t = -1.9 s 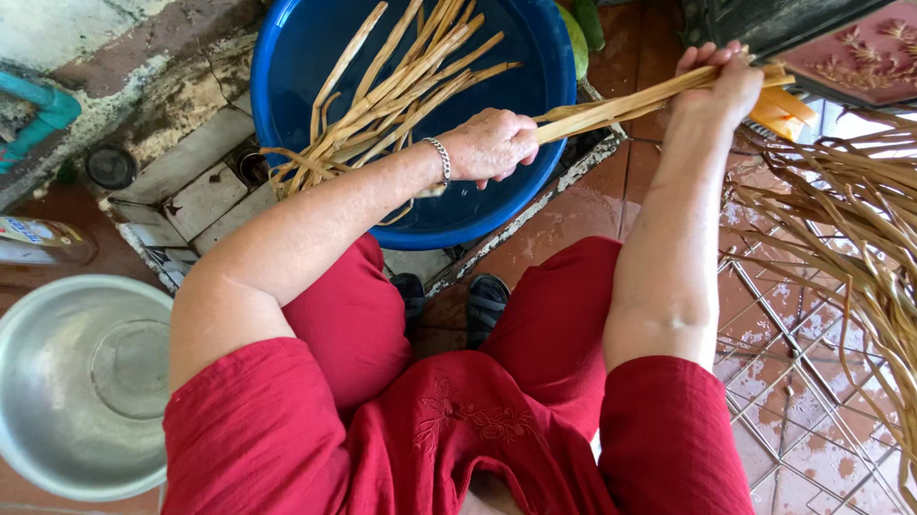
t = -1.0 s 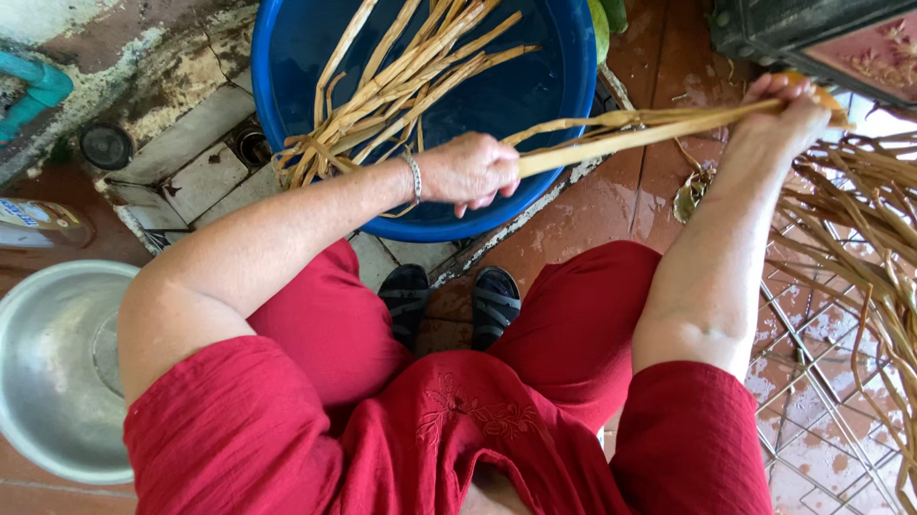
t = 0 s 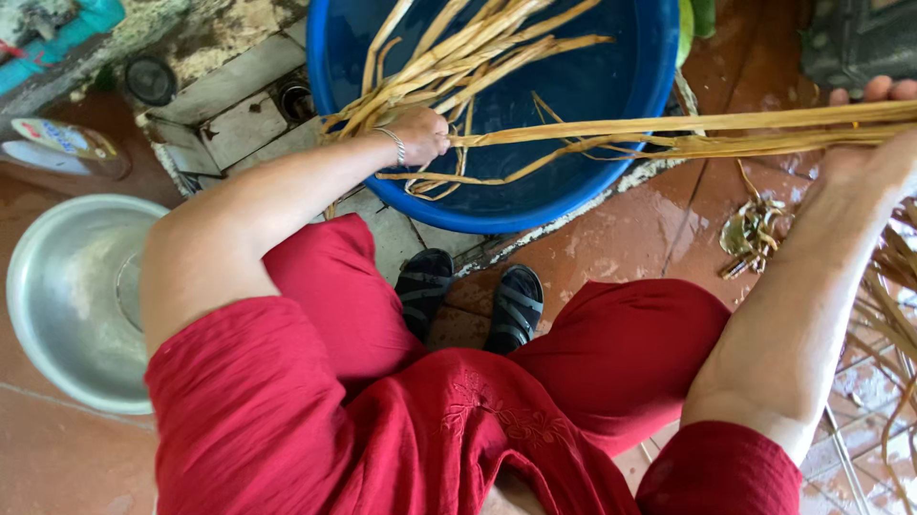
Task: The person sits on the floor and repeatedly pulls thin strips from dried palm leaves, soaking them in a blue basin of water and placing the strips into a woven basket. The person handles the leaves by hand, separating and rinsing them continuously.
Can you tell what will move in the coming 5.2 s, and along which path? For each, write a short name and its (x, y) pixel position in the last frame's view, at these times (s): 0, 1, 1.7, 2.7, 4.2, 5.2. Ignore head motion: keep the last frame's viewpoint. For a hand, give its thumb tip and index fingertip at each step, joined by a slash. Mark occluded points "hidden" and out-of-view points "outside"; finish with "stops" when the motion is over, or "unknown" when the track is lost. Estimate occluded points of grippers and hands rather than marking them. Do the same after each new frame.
bundle of dried leaf strips: (688, 140) (595, 132) (644, 82) (671, 57) (709, 119) (597, 110)
dried leaf strip: hidden outside (595, 10) (630, 53) (622, 138) hidden
left hand: (450, 144)/(439, 150) outside outside/(676, 3) (701, 22)/(682, 64) (505, 159)/(497, 170) (588, 59)/(593, 46)
right hand: outside/(912, 101) (664, 3)/(661, 9) outside outside outside/(909, 82) outside

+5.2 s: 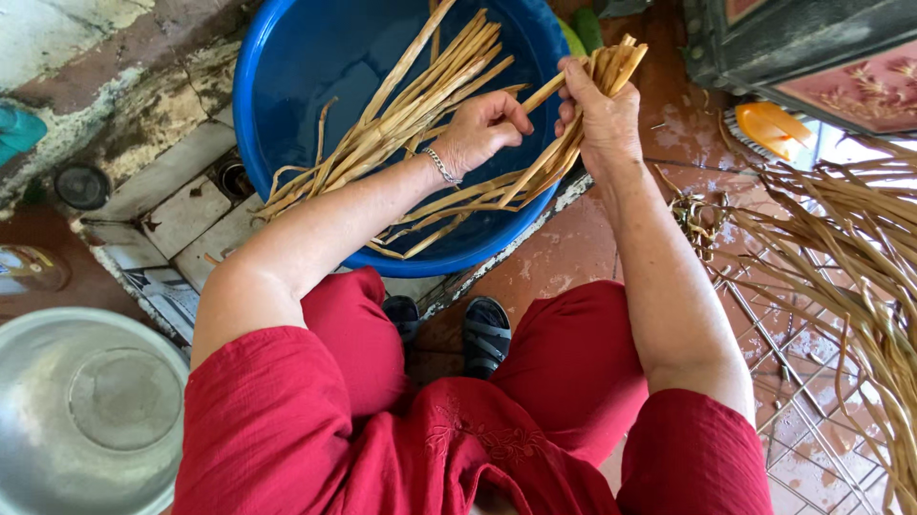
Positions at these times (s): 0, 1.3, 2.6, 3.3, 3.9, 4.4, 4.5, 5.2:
bundle of dried leaf strips: (537, 175) (610, 126) (534, 175) (534, 156) (537, 152) (572, 142) (575, 143) (504, 178)
dried leaf strip: (494, 126) (549, 157) hidden hidden hidden hidden hidden hidden
dried leaf strip: hidden hidden hidden (503, 125) (512, 121) (519, 169) (521, 169) hidden
left hand: (520, 132)/(523, 122) (536, 166)/(522, 192) (463, 168)/(465, 149) (513, 122)/(520, 102) (547, 101)/(541, 106) (498, 167)/(485, 181) (478, 178)/(467, 189) (413, 161)/(416, 158)
right hand: (573, 64)/(569, 65) (764, 81)/(751, 72) (580, 87)/(572, 94) (591, 52)/(588, 45) (587, 56)/(584, 52) (779, 72)/(755, 76) (789, 79)/(770, 82) (523, 102)/(517, 106)

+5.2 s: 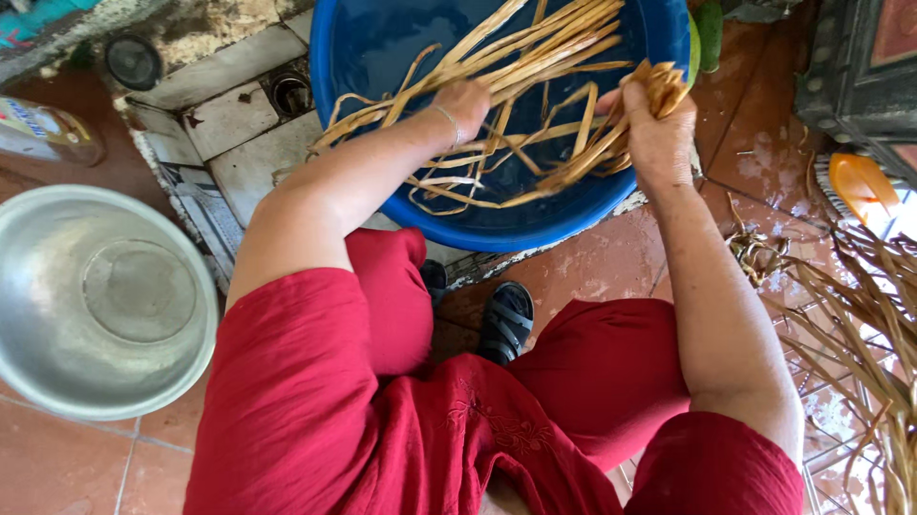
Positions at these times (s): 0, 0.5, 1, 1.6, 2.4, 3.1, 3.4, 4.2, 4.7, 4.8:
bundle of dried leaf strips: (585, 162) (614, 172) (609, 137) (633, 132) (631, 132) (710, 146) (720, 174) (616, 124) (512, 167) (517, 161)
dried leaf strip: hidden (479, 77) (580, 103) (603, 88) (609, 99) (624, 151) (622, 182) hidden hidden hidden
left hand: (476, 113)/(479, 110) (502, 85)/(497, 74) (570, 116)/(588, 96) (643, 81)/(649, 52) (660, 65)/(648, 83) (604, 167)/(583, 183) (559, 189)/(541, 201) (486, 95)/(499, 89) (495, 63)/(502, 59) (508, 53)/(505, 43)
right hand: (635, 77)/(627, 81) (642, 83)/(646, 85) (685, 50)/(676, 36) (689, 43)/(694, 18) (730, 10)/(711, 21) outside/(914, 117) (913, 177)/(903, 167) (692, 48)/(710, 37) (498, 142)/(504, 130) (499, 138)/(507, 127)

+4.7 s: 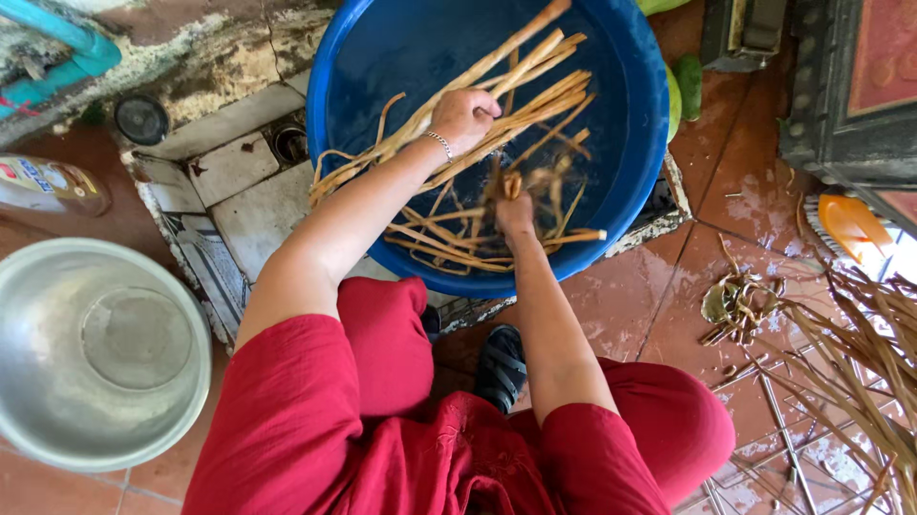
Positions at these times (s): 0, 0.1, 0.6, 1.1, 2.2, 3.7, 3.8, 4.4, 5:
bundle of dried leaf strips: (509, 207) (513, 203) (613, 159) (633, 170) (676, 146) (615, 183) (606, 184) (603, 177) (594, 175)
dried leaf strip: (466, 112) (470, 105) (557, 109) (621, 108) (659, 141) hidden hidden hidden hidden
dried leaf strip: hidden hidden hidden hidden hidden (469, 135) (468, 136) (556, 107) (576, 119)
left hand: (489, 114)/(496, 109) (500, 107)/(498, 96) (583, 93)/(585, 104) (688, 63)/(691, 60) (666, 169)/(651, 188) (472, 168)/(479, 155) (472, 162)/(478, 149) (552, 106)/(560, 84) (618, 99)/(616, 99)
right hand: (494, 184)/(500, 173) (495, 180)/(502, 170) (682, 40)/(675, 40) (712, 53)/(707, 46) (809, 63)/(794, 69) (739, 95)/(732, 105) (706, 102)/(715, 111) (708, 79)/(693, 67) (647, 81)/(634, 70)

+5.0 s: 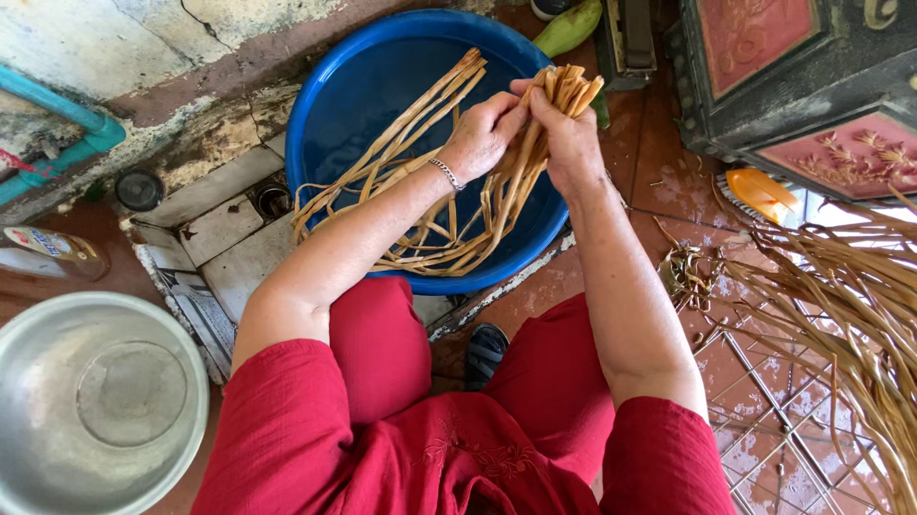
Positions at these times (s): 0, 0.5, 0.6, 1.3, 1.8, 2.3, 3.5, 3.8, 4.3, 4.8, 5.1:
bundle of dried leaf strips: (519, 172) (521, 178) (522, 181) (599, 172) (620, 208) (557, 177) (536, 156) (548, 147) (572, 161) (582, 160) (605, 181)
dried leaf strip: (494, 129) (509, 136) (510, 139) (544, 186) (524, 222) hidden hidden hidden hidden hidden hidden
dried leaf strip: hidden hidden hidden hidden hidden (420, 159) (513, 105) (533, 121) (560, 141) (555, 166) (546, 186)
left hand: (523, 109)/(525, 113) (547, 103)/(541, 103) (545, 117)/(537, 118) (522, 200)/(508, 207) (456, 234)/(447, 244) (426, 158)/(426, 145) (560, 75)/(555, 86) (569, 100)/(560, 127) (555, 147)/(548, 172) (532, 179)/(522, 201) (494, 201)/(483, 219)
right hand: (537, 89)/(527, 84) (570, 70)/(562, 74) (585, 69)/(576, 74) (749, 138)/(736, 129) (805, 180)/(785, 174) (598, 108)/(613, 109) (571, 63)/(562, 55) (622, 47)/(614, 51) (681, 65)/(671, 68) (710, 97)/(707, 97) (770, 150)/(761, 144)

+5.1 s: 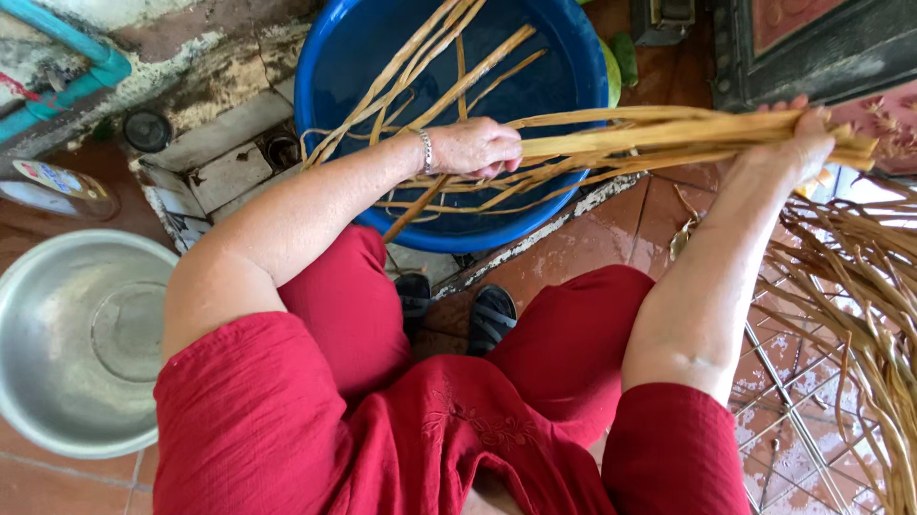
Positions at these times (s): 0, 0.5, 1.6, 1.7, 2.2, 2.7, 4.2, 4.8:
bundle of dried leaf strips: (638, 140) (656, 147) (560, 140) (565, 126) (574, 106) (576, 104) (608, 120) (600, 124)
dried leaf strip: (451, 94) (451, 94) (488, 72) (504, 85) (539, 40) (559, 38) (556, 56) (495, 20)
left hand: (518, 155)/(505, 174) (431, 151)/(423, 154) (492, 87)/(495, 98) (503, 93)/(508, 106) (585, 15)/(580, 42) (604, 19)/(598, 36) (548, 74)/(547, 90) (500, 39)/outside
right hand: (821, 117)/(812, 109) (885, 126)/(865, 122) (623, 34)/(614, 37) (631, 21)/(626, 21) (612, 3)/outside outside outside (589, 66)/(591, 47)

